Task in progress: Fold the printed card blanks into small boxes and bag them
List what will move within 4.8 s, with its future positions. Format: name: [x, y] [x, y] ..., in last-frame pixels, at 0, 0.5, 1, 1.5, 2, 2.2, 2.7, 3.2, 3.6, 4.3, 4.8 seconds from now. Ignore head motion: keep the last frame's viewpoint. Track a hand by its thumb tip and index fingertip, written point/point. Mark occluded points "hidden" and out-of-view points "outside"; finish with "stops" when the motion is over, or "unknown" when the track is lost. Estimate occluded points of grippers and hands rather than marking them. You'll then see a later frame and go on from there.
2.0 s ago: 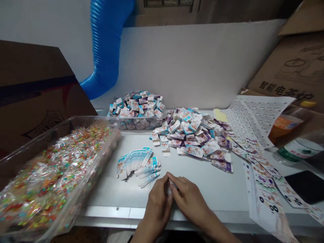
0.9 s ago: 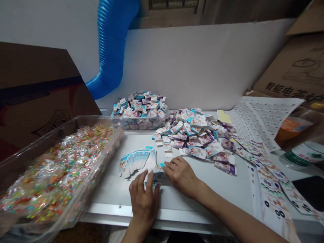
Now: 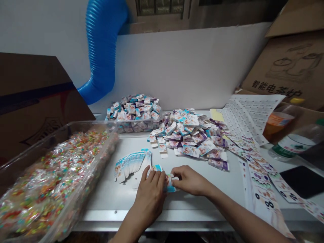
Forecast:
blue and white printed card box: hidden [150, 173] [150, 173] [150, 173] [150, 173] [150, 173] [150, 173] [154, 171] [165, 175] [168, 176] [169, 179]
left hand: [164, 189]/[169, 175] [168, 188]/[169, 171] [168, 184]/[168, 172] [169, 187]/[171, 173] [168, 187]/[168, 173] [168, 190]/[168, 175] [171, 194]/[163, 175] [149, 181]/[154, 173] [159, 181]/[161, 165] [163, 185]/[165, 169] [165, 188]/[168, 173]
right hand: [174, 182]/[174, 186] [173, 175]/[168, 171] [174, 183]/[168, 173] [174, 181]/[169, 170] [174, 188]/[168, 172] [173, 192]/[168, 174] [174, 178]/[168, 169] [164, 172]/[157, 171] [168, 174]/[164, 171] [170, 175]/[164, 169] [169, 182]/[164, 172]

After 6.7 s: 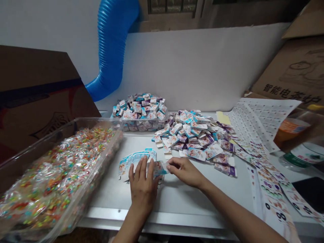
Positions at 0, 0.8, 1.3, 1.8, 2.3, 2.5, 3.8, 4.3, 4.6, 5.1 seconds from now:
blue and white printed card box: [160, 167] [172, 183] [173, 179] [176, 182] [172, 181] [169, 184] [207, 178] stops
blue and white printed card box: hidden hidden hidden hidden hidden hidden [154, 180] [161, 177] [168, 186] [172, 189]
left hand: [158, 175]/[154, 161] [165, 186]/[171, 178] [169, 189]/[168, 172] [170, 192]/[174, 178] [170, 190]/[168, 174] [168, 191]/[167, 175] [148, 188]/[149, 176] [156, 182]/[157, 167] [159, 191]/[164, 175] [166, 198]/[172, 180]
right hand: [168, 167]/[167, 171] [177, 182]/[174, 181] [178, 182]/[171, 174] [176, 183]/[169, 177] [175, 185]/[170, 173] [171, 197]/[166, 178] [160, 183]/[160, 182] [166, 175]/[162, 176] [170, 185]/[170, 187] [175, 186]/[171, 187]

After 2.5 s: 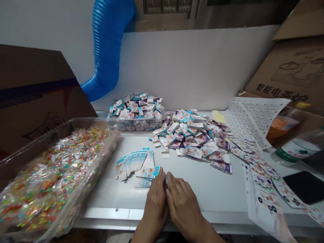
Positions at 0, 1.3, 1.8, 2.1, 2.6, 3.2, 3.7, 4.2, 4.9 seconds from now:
blue and white printed card box: [166, 182] [203, 174] stops
blue and white printed card box: hidden [151, 178] [158, 175] [165, 183] [170, 186] [170, 180] [169, 181] [165, 185] hidden
left hand: [165, 188]/[164, 172] [146, 186]/[147, 174] [153, 180]/[154, 165] [156, 189]/[161, 173] [163, 195]/[169, 178] [166, 188]/[167, 173] [167, 188]/[166, 174] [165, 191]/[163, 174] [154, 186]/[147, 173]
right hand: [168, 194]/[164, 175] [158, 180]/[158, 180] [163, 173]/[160, 173] [167, 182]/[168, 185] [172, 183]/[169, 184] [170, 181]/[165, 174] [173, 185]/[167, 173] [171, 193]/[164, 174] [156, 168]/[155, 156]

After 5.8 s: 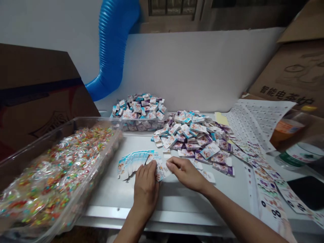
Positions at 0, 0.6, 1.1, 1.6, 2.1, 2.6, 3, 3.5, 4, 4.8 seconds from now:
blue and white printed card box: [161, 169] [171, 179] [173, 176] [172, 176] [172, 181] [171, 182] [170, 182] [168, 187] hidden hidden
blue and white printed card box: hidden hidden hidden hidden hidden hidden hidden hidden [155, 164] [163, 170]
left hand: [156, 177]/[158, 161] [169, 184]/[164, 170] [165, 187]/[170, 172] [169, 188]/[170, 173] [170, 188]/[169, 171] [169, 189]/[167, 172] [170, 189]/[167, 172] [169, 193]/[168, 175] [155, 189]/[152, 175] [159, 177]/[161, 164]
right hand: [168, 164]/[167, 170] [172, 170]/[175, 179] [175, 180]/[179, 184] [173, 176]/[174, 183] [175, 181]/[169, 171] [175, 177]/[169, 170] [176, 180]/[169, 173] [175, 191]/[166, 177] [174, 158]/[172, 149] [168, 162]/[167, 169]

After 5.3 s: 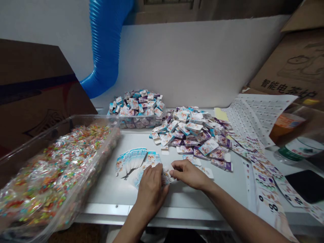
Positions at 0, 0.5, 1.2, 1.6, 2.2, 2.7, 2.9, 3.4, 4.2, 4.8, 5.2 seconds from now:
blue and white printed card box: [168, 175] [168, 176] [167, 182] [165, 182] [186, 127] hidden hidden hidden hidden hidden hidden
blue and white printed card box: [152, 159] [152, 159] [152, 159] [152, 159] [152, 159] [152, 162] [155, 167] [157, 170] [167, 175] [171, 175] [169, 176]
left hand: [165, 183]/[165, 166] [165, 185]/[164, 169] [168, 189]/[166, 173] [167, 188]/[163, 170] [155, 188]/[143, 170] [152, 187]/[151, 175] [151, 188]/[151, 178] [158, 180]/[153, 165] [166, 182]/[161, 165] [165, 185]/[167, 167] [165, 186]/[168, 172]
right hand: [169, 173]/[171, 178] [172, 175]/[172, 179] [169, 179]/[162, 171] [171, 181]/[164, 171] [189, 144]/[184, 135] [155, 166]/[157, 165] [158, 186]/[156, 167] [163, 174]/[161, 173] [171, 169]/[169, 173] [175, 173]/[178, 177] [172, 174]/[174, 181]

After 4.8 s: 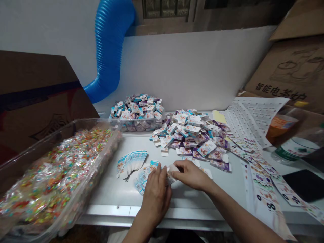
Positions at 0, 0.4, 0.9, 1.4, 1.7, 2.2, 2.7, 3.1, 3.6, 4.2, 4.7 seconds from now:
blue and white printed card box: [170, 174] [168, 176] [166, 178] [164, 180] [163, 181] [171, 191] hidden hidden hidden hidden hidden
blue and white printed card box: [153, 166] [153, 166] [153, 166] [153, 166] [153, 166] [153, 166] [152, 170] [160, 168] [168, 175] [166, 178] [164, 176]
left hand: [165, 185]/[167, 168] [165, 186]/[168, 172] [166, 187]/[164, 172] [164, 190]/[160, 172] [162, 190]/[159, 172] [166, 198]/[159, 176] [146, 183]/[144, 174] [158, 175]/[156, 162] [165, 184]/[165, 167] [165, 186]/[163, 170] [163, 184]/[163, 173]
right hand: [175, 173]/[177, 176] [172, 174]/[174, 181] [169, 178]/[163, 169] [170, 183]/[162, 171] [171, 188]/[162, 174] [174, 179]/[167, 170] [153, 186]/[153, 180] [165, 160]/[162, 164] [168, 172]/[174, 179] [170, 171]/[174, 180] [169, 179]/[163, 176]

